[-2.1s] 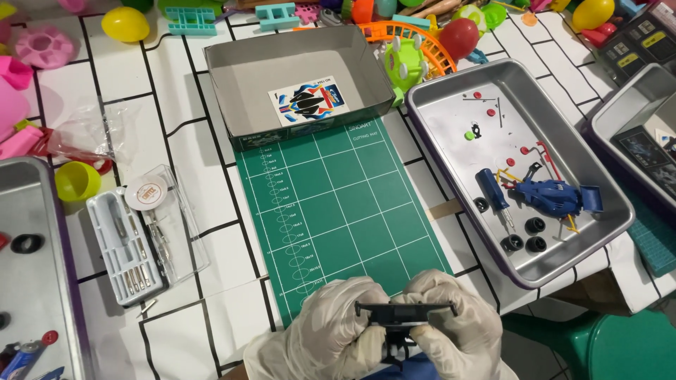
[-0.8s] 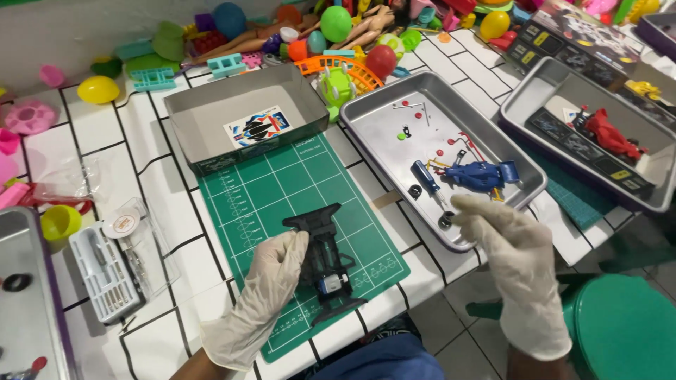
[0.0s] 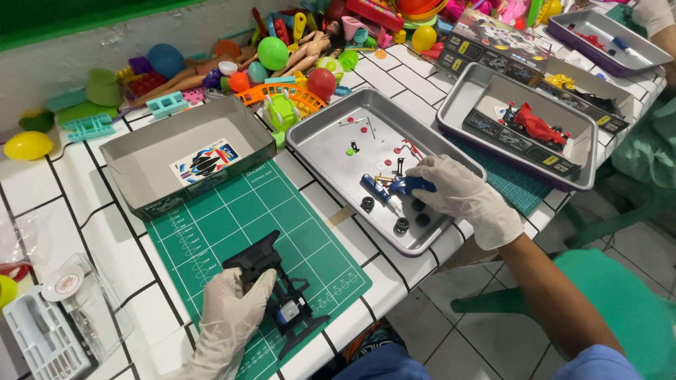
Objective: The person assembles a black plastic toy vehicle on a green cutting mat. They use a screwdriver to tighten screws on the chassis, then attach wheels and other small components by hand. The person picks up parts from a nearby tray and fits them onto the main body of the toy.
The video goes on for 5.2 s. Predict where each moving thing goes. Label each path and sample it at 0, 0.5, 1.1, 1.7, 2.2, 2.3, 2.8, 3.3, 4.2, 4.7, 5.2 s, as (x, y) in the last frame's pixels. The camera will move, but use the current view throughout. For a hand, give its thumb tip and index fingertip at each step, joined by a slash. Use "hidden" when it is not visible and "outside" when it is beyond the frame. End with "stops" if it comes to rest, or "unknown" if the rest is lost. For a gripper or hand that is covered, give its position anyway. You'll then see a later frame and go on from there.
black toy car chassis: (278, 292) (274, 289) (274, 266) stops
black toy wheel: (418, 205) (418, 205) (418, 205) (418, 205) (418, 205) (418, 205) (418, 205) (418, 205) (389, 216) (367, 225) (281, 258)
thin metal axle: (371, 128) (371, 128) (371, 128) (371, 128) hidden hidden hidden hidden hidden hidden (291, 262)
left hand: (274, 274)/(238, 300) (252, 262)/(243, 276) (253, 269)/(250, 246) (250, 266)/(253, 256) (250, 261)/(254, 258) (250, 261)/(251, 256) (250, 266)/(252, 261) (251, 266)/(254, 259) (422, 202)/(419, 201) (386, 235)/(382, 208) (278, 264)/(289, 241)
right hand: (416, 192)/(407, 172) (385, 154)/(372, 144) (376, 141)/(369, 140) (383, 130)/(374, 132) (367, 128)/(378, 119) (365, 130)/(381, 118) (355, 131)/(371, 118) (396, 135)/(387, 129) (490, 195)/(477, 190) (425, 259)/(407, 258) (315, 272)/(304, 253)

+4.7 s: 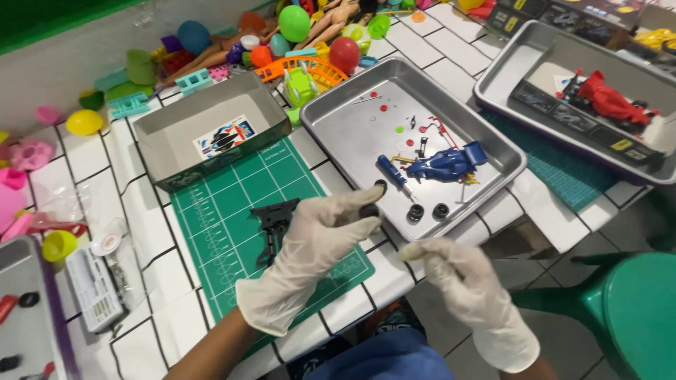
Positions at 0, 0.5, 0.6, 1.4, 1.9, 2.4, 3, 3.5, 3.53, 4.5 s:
black toy car chassis: (274, 230) (274, 230) (274, 230) (274, 230) (274, 230) (274, 230) (286, 254) (276, 261) stops
black toy wheel: (369, 211) (284, 238) (286, 242) (283, 245) (277, 247) (280, 251) (342, 224) (341, 210) (339, 211) (337, 219)
thin metal axle: hidden (282, 242) (281, 247) (302, 259) hidden hidden (311, 224) (300, 215) (298, 216) (296, 219)
left hand: (382, 224)/(383, 195) (273, 245)/(287, 222) (274, 250)/(285, 227) (280, 250)/(274, 235) (272, 255)/(264, 246) (280, 260)/(251, 263) (277, 221)/(261, 210) (271, 230)/(269, 207) stops
right hand: (427, 254)/(408, 251) (314, 254)/(296, 236) (320, 255)/(296, 244) (331, 276)/(315, 268) (304, 261)/(288, 237) (273, 261)/(260, 225) (323, 227)/(325, 204) (328, 211)/(327, 197) (327, 212)/(326, 197) (325, 219)/(325, 204)

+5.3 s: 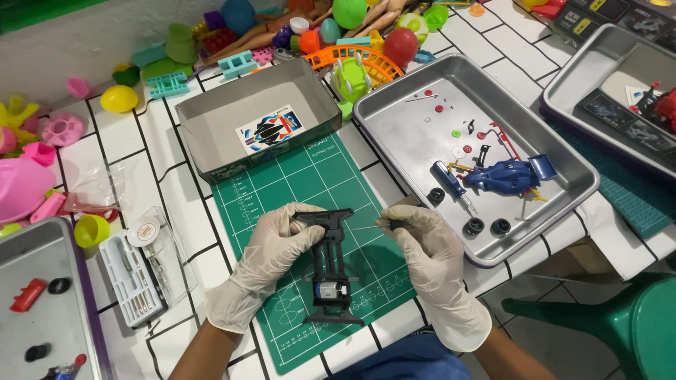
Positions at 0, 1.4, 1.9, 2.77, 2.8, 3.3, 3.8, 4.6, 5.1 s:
black toy car chassis: (330, 266) (338, 260) (343, 255) (356, 256) (357, 256) (343, 256) (321, 243) (321, 258) (324, 251)
black toy wheel: (396, 224) (384, 224) (367, 211) (353, 211) (353, 212) (335, 216) (316, 209) (313, 221) hidden
black toy wheel: (500, 227) (500, 227) (500, 227) (500, 227) (500, 227) (500, 227) (459, 226) (382, 225) (330, 208)
left hand: (333, 233)/(329, 212) (336, 251)/(327, 208) (350, 241)/(343, 224) (336, 243)/(324, 223) (336, 244)/(323, 223) (337, 241)/(320, 212) (306, 225)/(300, 203) (321, 234)/(307, 199) (323, 226)/(310, 211)
right hand: (390, 229)/(391, 213) (379, 229)/(383, 213) (359, 219)/(367, 197) (358, 214)/(360, 209) (357, 215)/(360, 211) (342, 220)/(336, 208) (488, 222)/(481, 209) (374, 235)/(368, 211) (324, 213)/(322, 199)

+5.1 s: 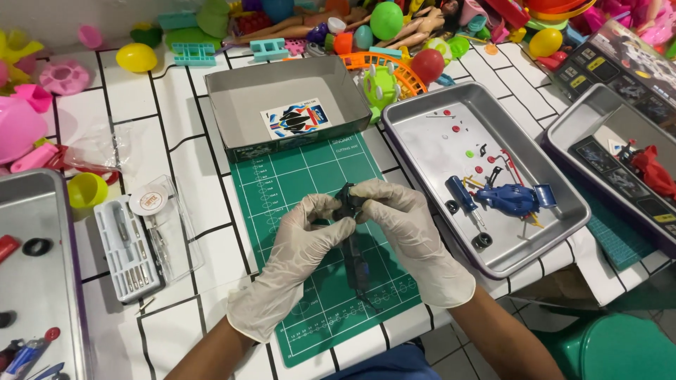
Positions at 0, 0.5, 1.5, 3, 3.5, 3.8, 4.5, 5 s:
black toy car chassis: (352, 243) (354, 245) (352, 243) (350, 223) (342, 220) (337, 222) (365, 219) (360, 221)
black toy wheel: (358, 203) (356, 203) (357, 202) (388, 243) (375, 232) (378, 222) (387, 200) (379, 190)
left hand: (353, 218)/(337, 203) (350, 216)/(329, 205) (355, 215)/(332, 206) (373, 238)/(334, 203) (356, 231)/(313, 187) (346, 233)/(303, 192) (347, 235)/(334, 201) (339, 233)/(341, 210)
right hand: (361, 204)/(358, 190) (361, 207)/(357, 193) (355, 214)/(356, 200) (393, 243)/(401, 229) (374, 245)/(381, 225) (380, 233)/(380, 211) (394, 212)/(399, 191) (388, 203)/(389, 181)

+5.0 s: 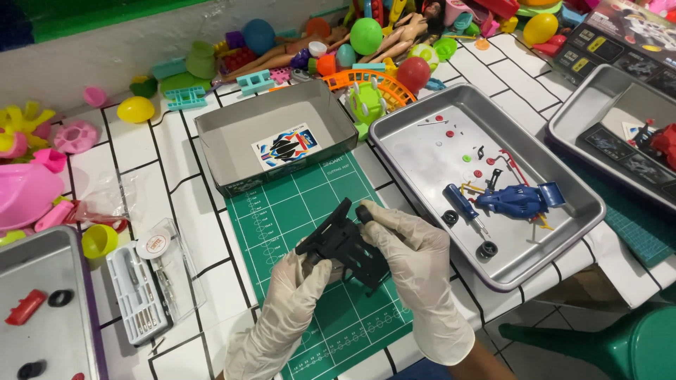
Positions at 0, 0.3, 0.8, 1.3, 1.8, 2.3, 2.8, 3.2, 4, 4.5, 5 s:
black toy car chassis: (348, 246) (344, 254) (346, 256) (346, 256) (338, 248) (332, 242) (331, 247) stops
black toy wheel: (363, 213) (356, 218) (355, 217) (352, 222) (344, 217) (341, 215) (339, 218) (337, 220) (333, 224) stops
left hand: (329, 259)/(332, 235) (337, 261)/(334, 244) (337, 262)/(333, 240) (338, 262)/(341, 247) (336, 259)/(333, 240) (330, 260)/(334, 239) (333, 262)/(341, 240) (335, 264)/(347, 249) (335, 261)/(336, 240) stops
right hand: (370, 227)/(369, 205) (363, 231)/(360, 208) (362, 229)/(356, 208) (358, 235)/(355, 213) (326, 279)/(345, 209) (322, 272)/(341, 206) (328, 265)/(338, 212) (327, 266)/(331, 220) stops

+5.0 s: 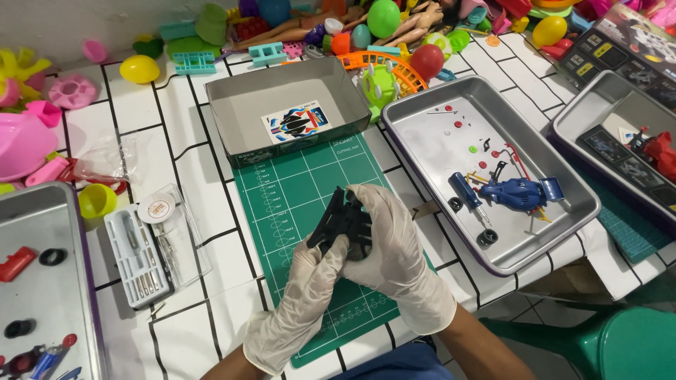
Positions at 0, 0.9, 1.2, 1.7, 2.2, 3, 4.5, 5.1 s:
black toy car chassis: (342, 224) (342, 220) (341, 220) (342, 221) (345, 221) (344, 224) (348, 232) (357, 236)
left hand: (345, 239)/(343, 219) (345, 237)/(341, 214) (344, 237)/(341, 212) (346, 239)/(340, 215) (347, 239)/(346, 212) (345, 240)/(343, 215) (357, 237)/(356, 230) (354, 234)/(353, 248)
right hand: (340, 235)/(348, 191) (336, 239)/(349, 185) (337, 238)/(351, 184) (336, 237)/(353, 188) (338, 232)/(351, 190) (342, 241)/(355, 188) (341, 258)/(349, 192) (349, 262)/(351, 196)

